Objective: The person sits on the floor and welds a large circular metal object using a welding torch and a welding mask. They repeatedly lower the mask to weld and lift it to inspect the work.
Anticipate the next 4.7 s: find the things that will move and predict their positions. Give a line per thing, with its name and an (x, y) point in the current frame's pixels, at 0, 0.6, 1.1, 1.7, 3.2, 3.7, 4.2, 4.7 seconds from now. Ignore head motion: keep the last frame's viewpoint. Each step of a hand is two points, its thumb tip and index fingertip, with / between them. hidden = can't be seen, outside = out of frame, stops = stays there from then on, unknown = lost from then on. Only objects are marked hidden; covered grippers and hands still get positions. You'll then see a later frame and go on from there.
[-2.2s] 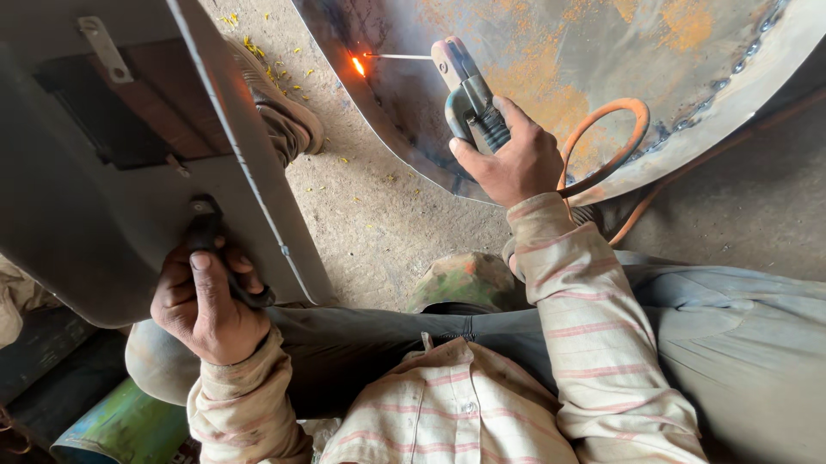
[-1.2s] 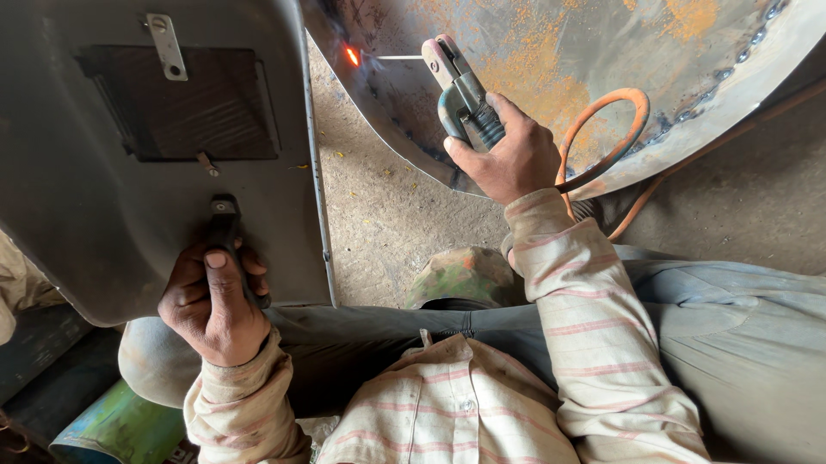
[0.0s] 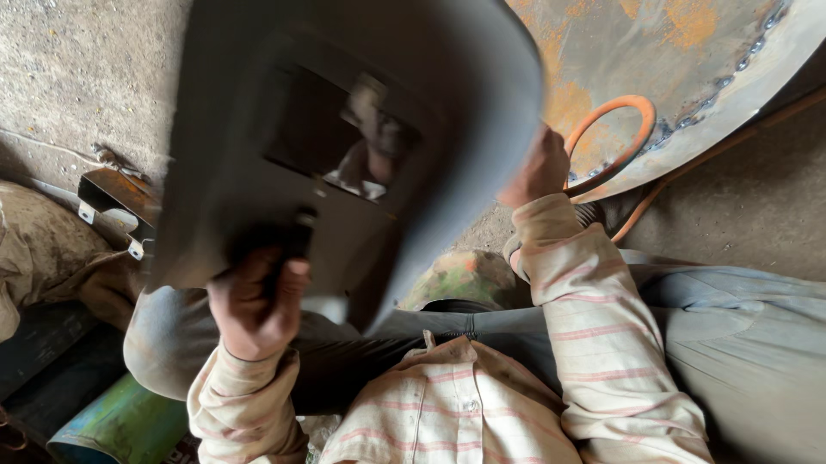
dark grey handheld welding shield: (342, 161) (205, 169) (390, 188) (370, 176) (402, 187) (201, 183) (338, 188) (418, 195)
left hand: (300, 256)/(299, 255) (223, 242)/(246, 258) (317, 263)/(312, 260) (304, 255)/(298, 256) (330, 263)/(322, 260) (227, 255)/(248, 258) (305, 264)/(310, 271) (344, 273)/(336, 273)
right hand: (471, 146)/(491, 113) (462, 152)/(490, 115) (473, 147)/(493, 120) (476, 143)/(500, 117) (484, 144)/(502, 125) (466, 159)/(486, 136) stops

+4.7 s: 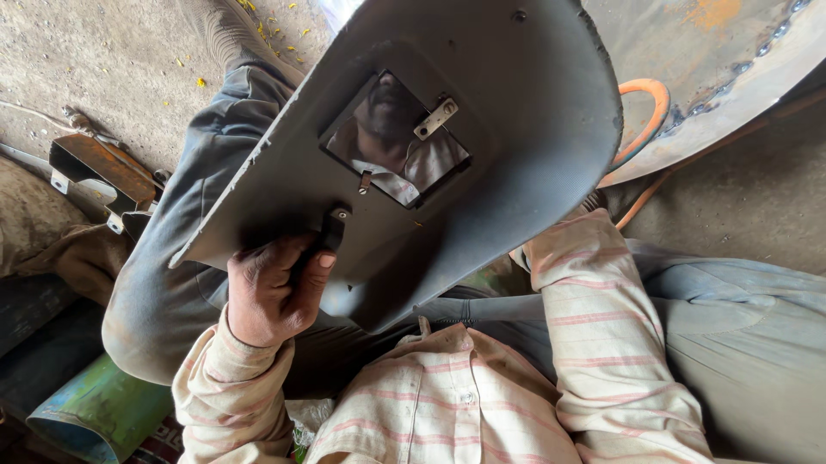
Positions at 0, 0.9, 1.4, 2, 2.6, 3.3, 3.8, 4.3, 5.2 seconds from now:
dark grey handheld welding shield: (413, 168) (355, 140) (155, 139) (389, 160) (414, 165) (140, 119) (170, 125) (192, 134) (305, 149)
welding electrode holder with orange cable: hidden hidden (475, 87) hidden hidden (478, 71) (466, 84) (459, 89) (482, 131)
left hand: (331, 248)/(323, 248) (289, 225)/(288, 228) (191, 226)/(218, 231) (317, 247)/(314, 244) (330, 248)/(320, 240) (187, 212)/(218, 222) (198, 206)/(226, 219) (211, 212)/(236, 230) (279, 228)/(288, 238)
right hand: (467, 129)/(490, 106) (470, 121)/(491, 97) (458, 130)/(480, 106) (465, 134)/(486, 108) (462, 137)/(486, 103) (458, 122)/(497, 79) (445, 135)/(484, 88) (441, 140)/(481, 92) (454, 135)/(480, 101)

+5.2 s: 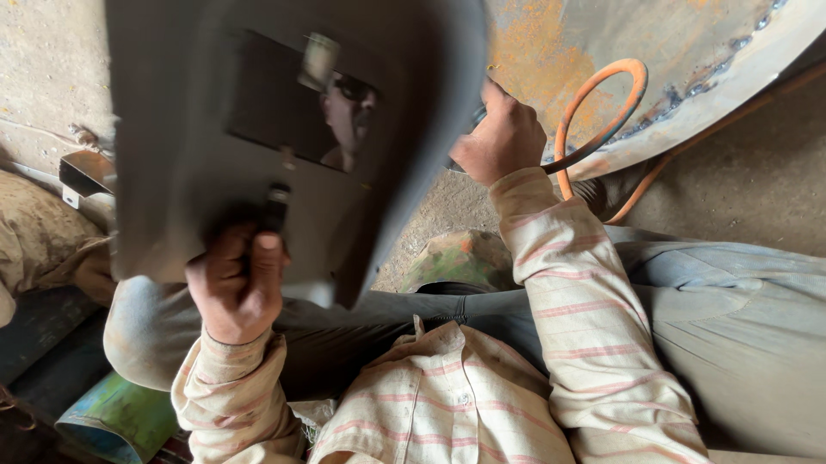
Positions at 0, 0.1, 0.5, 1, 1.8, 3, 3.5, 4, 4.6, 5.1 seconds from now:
dark grey handheld welding shield: (290, 148) (359, 155) (411, 177) (412, 185) (156, 137) (389, 172) (168, 139) (310, 146) (395, 164) (255, 139)
welding electrode holder with orange cable: (475, 119) (470, 111) (449, 81) (423, 42) (446, 76) hidden (456, 74) hidden hidden (473, 88)
left hand: (269, 229)/(280, 239) (293, 238)/(293, 240) (316, 258)/(312, 249) (310, 259)/(302, 244) (184, 207)/(217, 225) (300, 242)/(295, 241) (200, 211)/(225, 220) (271, 226)/(274, 229) (314, 243)/(309, 238) (249, 215)/(260, 217)
right hand: (447, 124)/(471, 87) (454, 131)/(478, 96) (473, 135)/(498, 97) (479, 137)/(505, 99) (436, 125)/(471, 75) (457, 133)/(480, 95) (446, 123)/(474, 78) (451, 131)/(475, 90) (454, 133)/(478, 94) (458, 124)/(483, 87)

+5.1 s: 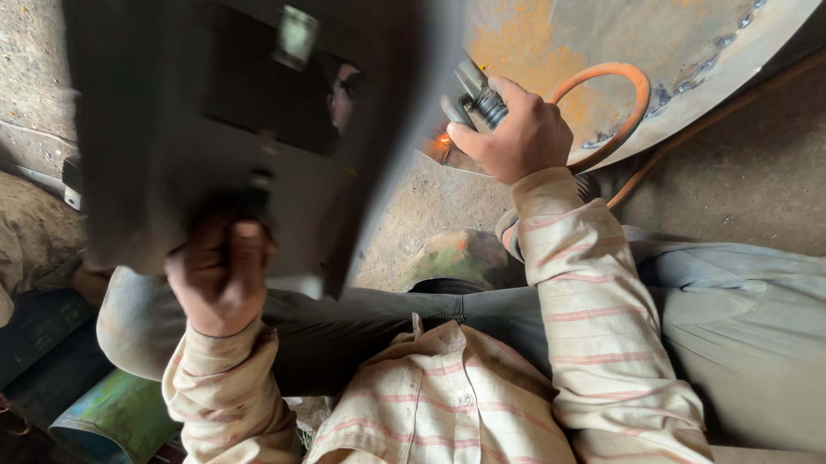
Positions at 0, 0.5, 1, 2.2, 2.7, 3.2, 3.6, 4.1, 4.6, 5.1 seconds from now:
dark grey handheld welding shield: (258, 142) (177, 153) (198, 158) (182, 139) (190, 158) (201, 157) (228, 156) (423, 174) (400, 165) (156, 143)
welding electrode holder with orange cable: (475, 95) (455, 91) (455, 92) (466, 73) (459, 91) (458, 93) (458, 94) (457, 91) stops
left hand: (250, 217)/(260, 220) (205, 227)/(225, 231) (225, 226)/(243, 236) (216, 213)/(237, 220) (204, 223)/(231, 232) (218, 227)/(241, 238) (239, 228)/(259, 239) (329, 259)/(325, 257) (309, 246)/(305, 244) (179, 221)/(215, 230)
right hand: (460, 131)/(484, 95) (448, 140)/(475, 97) (449, 139)/(481, 94) (454, 125)/(488, 81) (451, 141)/(484, 95) (450, 142)/(483, 96) (452, 143)/(482, 100) (457, 147)/(485, 108) (456, 141)/(486, 98) (446, 133)/(477, 89)

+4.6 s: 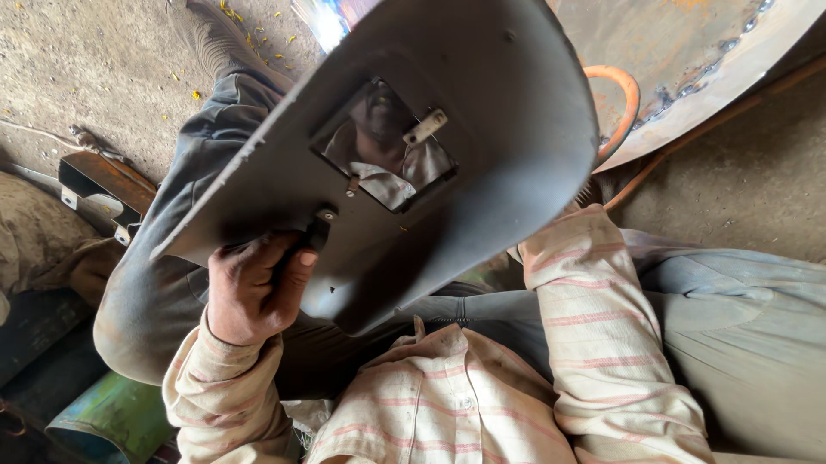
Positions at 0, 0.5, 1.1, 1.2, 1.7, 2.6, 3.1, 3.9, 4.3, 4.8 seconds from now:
dark grey handheld welding shield: (400, 168) (154, 146) (182, 162) (183, 162) (194, 162) (270, 163) (420, 190) (176, 150) (284, 157) (430, 186)
welding electrode holder with orange cable: (455, 90) (454, 87) (455, 98) (456, 98) (456, 96) (485, 125) (477, 115) (462, 99) (489, 131) (481, 116)
left hand: (308, 249)/(304, 247) (177, 225)/(214, 233) (192, 245)/(226, 256) (195, 246)/(229, 257) (204, 242)/(234, 252) (256, 227)/(269, 241) (324, 264)/(328, 256) (197, 225)/(228, 239) (259, 225)/(269, 223) (333, 258)/(333, 252)
right hand: (456, 143)/(486, 100) (446, 135)/(477, 91) (448, 148)/(478, 103) (448, 149)/(480, 101) (450, 147)/(485, 96) (463, 149)/(492, 115) (469, 150)/(494, 116) (455, 144)/(480, 108) (457, 149)/(482, 117) (470, 145)/(494, 112)

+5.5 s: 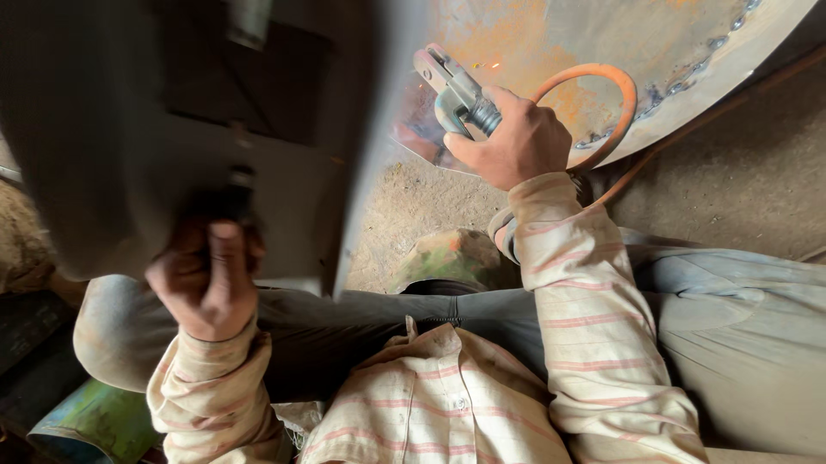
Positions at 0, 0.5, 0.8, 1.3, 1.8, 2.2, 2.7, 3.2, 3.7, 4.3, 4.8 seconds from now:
dark grey handheld welding shield: (206, 142) (189, 147) (329, 163) (416, 192) (375, 161) (159, 147) (184, 150) (201, 161) (209, 166) (394, 165) (428, 184)
welding electrode holder with orange cable: (458, 94) (452, 102) hidden hidden hidden (453, 97) (445, 102) (442, 100) (439, 95) hidden hidden
left hand: (230, 219)/(250, 233) (197, 224)/(229, 240) (276, 236)/(277, 252) (329, 259)/(326, 256) (293, 238)/(290, 247) (179, 218)/(216, 230) (194, 228)/(224, 243) (215, 232)/(241, 241) (224, 234)/(246, 237) (317, 259)/(310, 253) (333, 265)/(337, 239)
right hand: (452, 139)/(478, 104) (443, 145)/(468, 111) (460, 145)/(483, 119) (465, 139)/(487, 111) (466, 140)/(487, 110) (443, 139)/(472, 98) (436, 149)/(466, 106) (435, 150)/(470, 99) (432, 144)/(468, 92) (457, 149)/(486, 114) (468, 155)/(496, 118)

